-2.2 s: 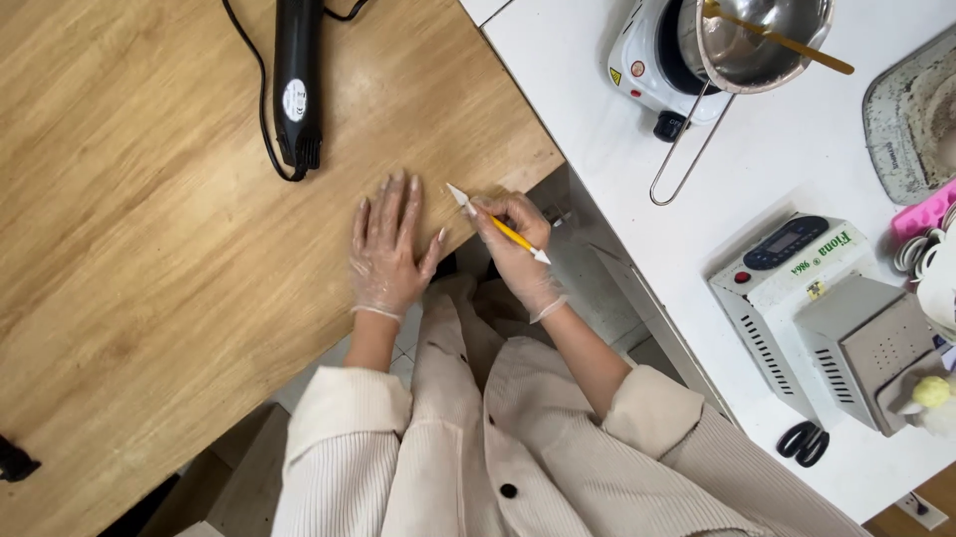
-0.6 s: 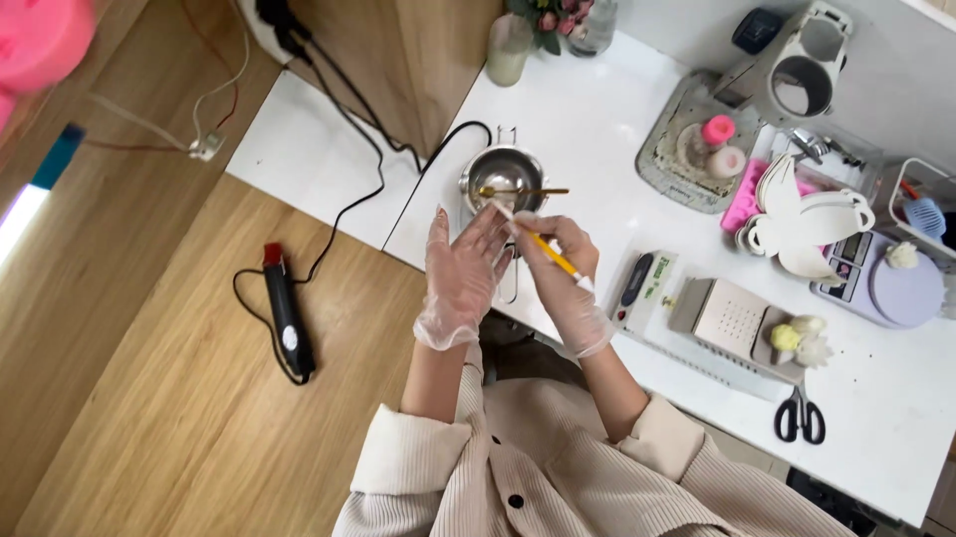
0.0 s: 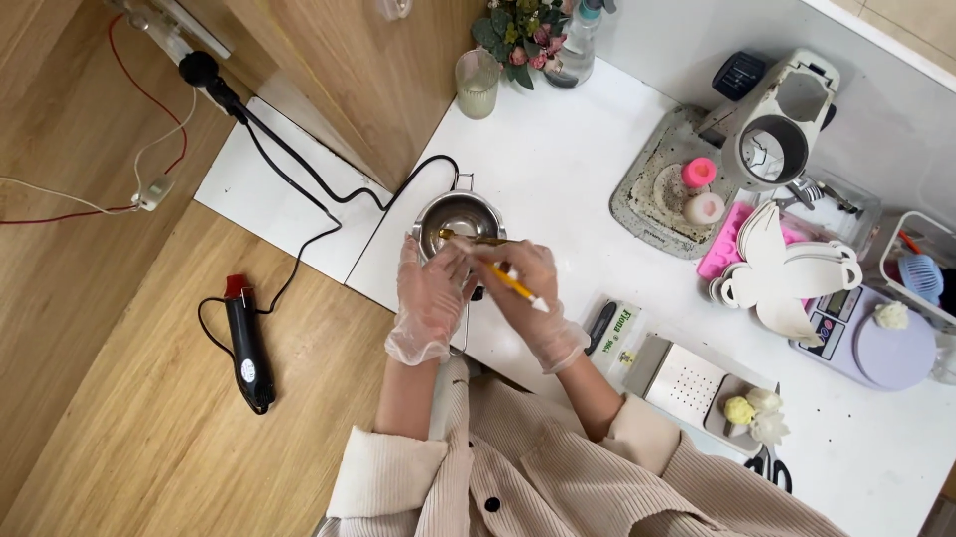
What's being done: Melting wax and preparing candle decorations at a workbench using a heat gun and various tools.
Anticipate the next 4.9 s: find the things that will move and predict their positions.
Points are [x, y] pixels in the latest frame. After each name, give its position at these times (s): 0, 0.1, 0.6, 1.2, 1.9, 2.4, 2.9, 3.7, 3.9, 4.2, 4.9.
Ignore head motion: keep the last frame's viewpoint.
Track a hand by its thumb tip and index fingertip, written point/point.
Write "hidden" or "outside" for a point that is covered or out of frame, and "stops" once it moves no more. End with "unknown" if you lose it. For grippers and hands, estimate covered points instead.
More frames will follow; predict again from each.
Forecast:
yellow sculpting tool with white tips: [500, 274] [496, 267] [507, 275] [506, 277] [571, 282] [441, 402] [428, 357] [420, 368] [416, 370] [414, 370] [393, 338]
left hand: [406, 238]/[466, 237] [408, 236]/[459, 237] [407, 233]/[460, 236] [425, 228]/[476, 235] [406, 296]/[369, 261] [355, 444]/[327, 426] [368, 469]/[322, 449] [392, 395]/[350, 370] [395, 382]/[354, 358] stops
right hand: [476, 259]/[481, 254] [476, 258]/[482, 254] [486, 258]/[491, 250] [485, 259]/[494, 258] [527, 269]/[532, 272] [419, 394]/[418, 391] [409, 351]/[417, 352] [399, 360]/[410, 363] [395, 362]/[405, 364] [393, 365]/[401, 364] [374, 335]/[382, 335]

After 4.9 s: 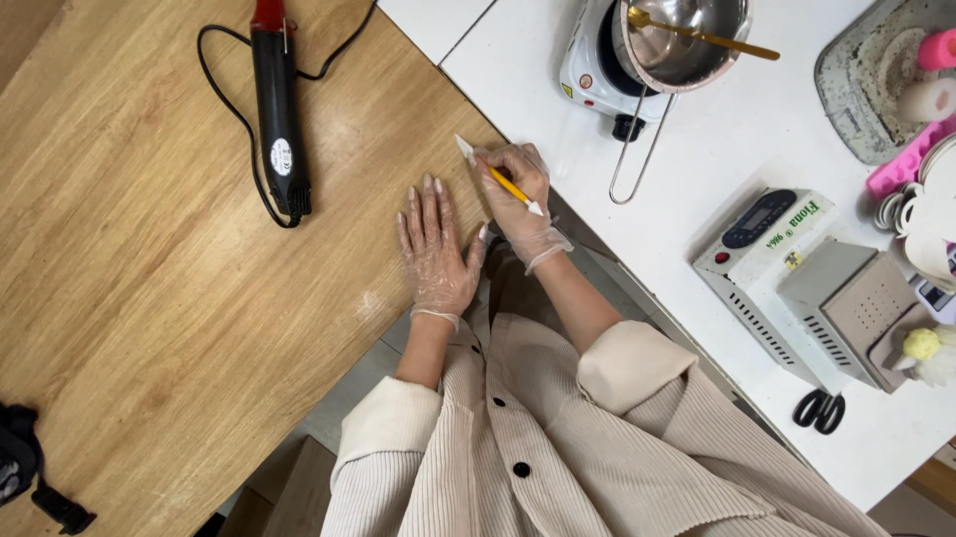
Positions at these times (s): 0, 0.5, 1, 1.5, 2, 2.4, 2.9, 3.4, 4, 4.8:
yellow sculpting tool with white tips: [499, 176] [503, 156] [489, 158] [483, 185] [507, 189] [537, 160] [505, 204] [492, 214] [491, 245] [524, 232]
left hand: [482, 230]/[439, 184] [486, 229]/[424, 187] [481, 229]/[411, 189] [478, 228]/[410, 191] [472, 225]/[412, 189] [467, 238]/[410, 201] [463, 242]/[406, 206] [462, 248]/[404, 211] [470, 245]/[418, 202] [453, 252]/[406, 214]
right hand: [475, 164]/[486, 167] [478, 146]/[485, 143] [452, 150]/[456, 147] [452, 186]/[459, 179] [475, 180]/[486, 177] [510, 146]/[514, 144] [476, 187]/[483, 188] [468, 196]/[475, 195] [475, 222]/[481, 222] [503, 202]/[506, 204]

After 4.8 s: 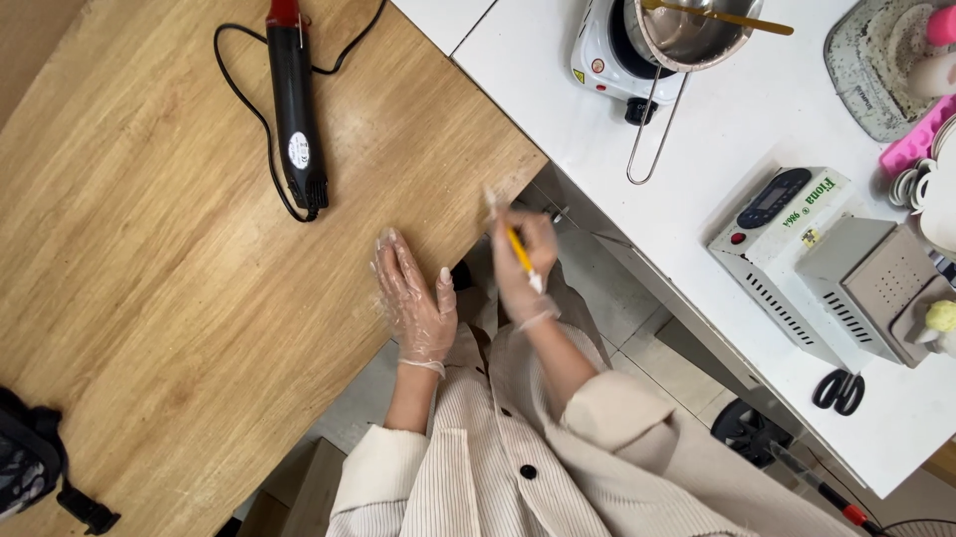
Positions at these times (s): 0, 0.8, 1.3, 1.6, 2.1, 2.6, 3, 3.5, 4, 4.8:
yellow sculpting tool with white tips: [515, 243] [479, 200] [462, 257] [461, 265] [526, 253] [802, 117] [834, 51] [788, 50] [850, 28] [750, 115]
left hand: [446, 269]/[395, 233] [449, 272]/[395, 245] [438, 264]/[401, 236] [434, 263]/[401, 233] [455, 264]/[451, 211] [607, 67]/[680, 26] [644, 30]/[606, 29] [624, 34]/[603, 20] [675, 36]/[602, 26] [629, 110]/[648, 152]
right hand: [492, 214]/[495, 216] [449, 191]/[455, 185] [435, 247]/[440, 241] [433, 255]/[437, 250] [490, 238]/[489, 230] [764, 80]/[772, 63] [792, 24]/[800, 8] [754, 29]/[762, 16] outside/[789, 4] [745, 80]/[726, 87]

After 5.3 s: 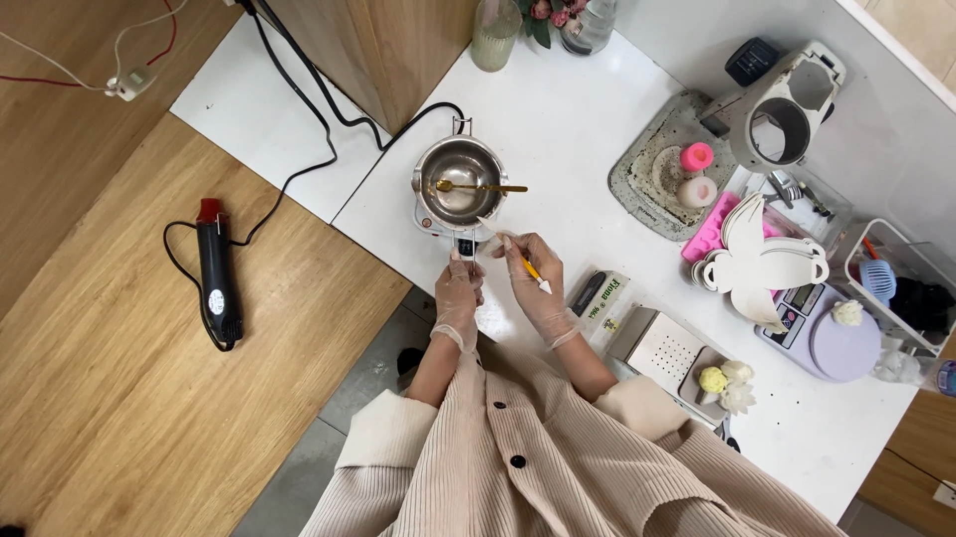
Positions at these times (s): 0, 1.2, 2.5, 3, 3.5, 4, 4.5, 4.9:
yellow sculpting tool with white tips: [520, 260] [509, 243] [556, 275] [370, 354] [330, 367] [324, 420] [343, 350] [286, 427]
left hand: [454, 249]/[478, 273] [456, 253]/[481, 275] [461, 243]/[460, 244] [340, 374]/[343, 360] [277, 479]/[228, 495] [279, 468]/[229, 490] [279, 464]/[226, 488] [278, 458]/[222, 479]
right hand: [506, 241]/[503, 245] [496, 230]/[500, 246] [530, 251]/[538, 268] [349, 352]/[354, 348] [318, 366]/[325, 361] [312, 418]/[316, 418] [331, 347]/[340, 350] [276, 425]/[282, 422]

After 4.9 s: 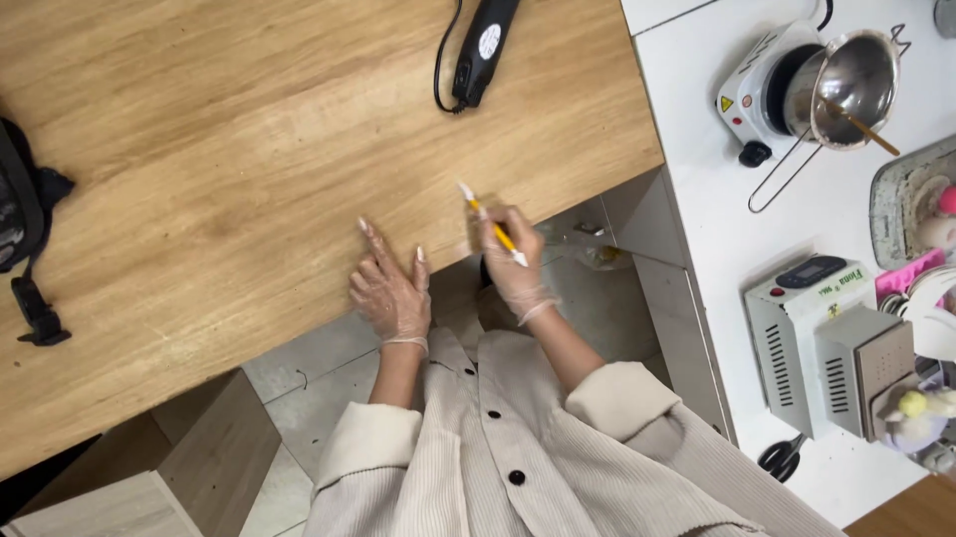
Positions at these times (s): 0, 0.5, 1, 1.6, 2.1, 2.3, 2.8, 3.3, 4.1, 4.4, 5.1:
yellow sculpting tool with white tips: [494, 227] [489, 211] [513, 258] [468, 223] [473, 228] [464, 231] [429, 241] [428, 244] [854, 247] [900, 223] [882, 198]
left hand: [423, 251]/[362, 228] [426, 256]/[367, 227] [419, 248]/[375, 200] [421, 244]/[383, 192] [410, 246]/[362, 206] [412, 253]/[367, 211] [419, 246]/[380, 204] [405, 243]/[395, 210] [792, 164]/[809, 159] [775, 121]/[808, 157] [781, 112]/[800, 154]
right hand: [488, 218]/[492, 219] [483, 202]/[488, 208] [504, 243]/[505, 246] [461, 213]/[465, 223] [456, 221]/[460, 226] [454, 223]/[460, 231] [420, 232]/[427, 238] [418, 234]/[421, 242] [871, 223]/[845, 225] [913, 201]/[892, 203] [884, 181]/[870, 183]

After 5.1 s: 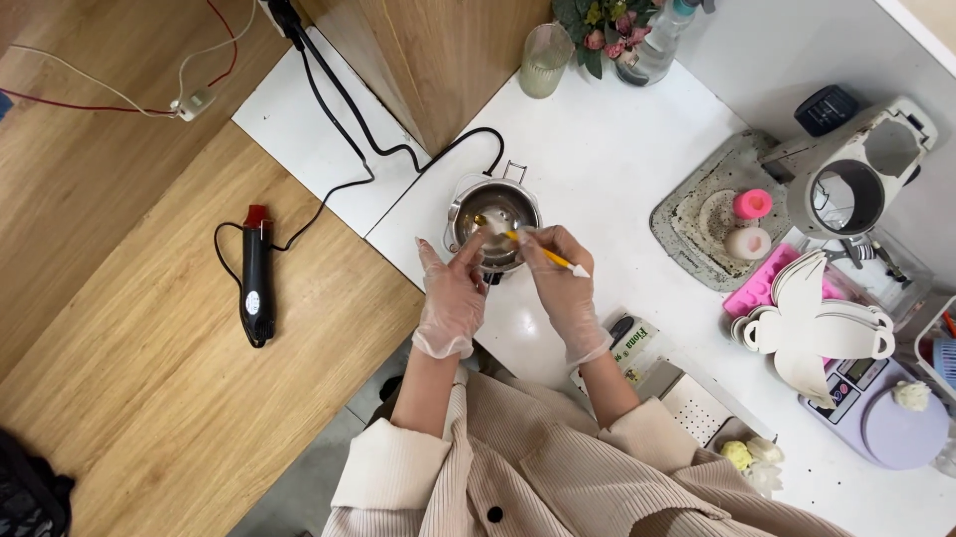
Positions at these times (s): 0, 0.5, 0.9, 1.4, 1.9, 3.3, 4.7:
yellow sculpting tool with white tips: [538, 248] [544, 245] [558, 253] [526, 313] [536, 340] [275, 518] [405, 451]
left hand: [420, 239]/[487, 232] [427, 232]/[492, 234] [461, 282]/[441, 274] [480, 299]/[507, 313] [480, 299]/[506, 317] outside [323, 475]/[292, 433]
right hand: [522, 240]/[521, 242] [525, 236]/[527, 239] [553, 239]/[545, 248] [522, 315]/[523, 300] [528, 329]/[529, 319] [262, 517]/[272, 515] [393, 441]/[393, 440]

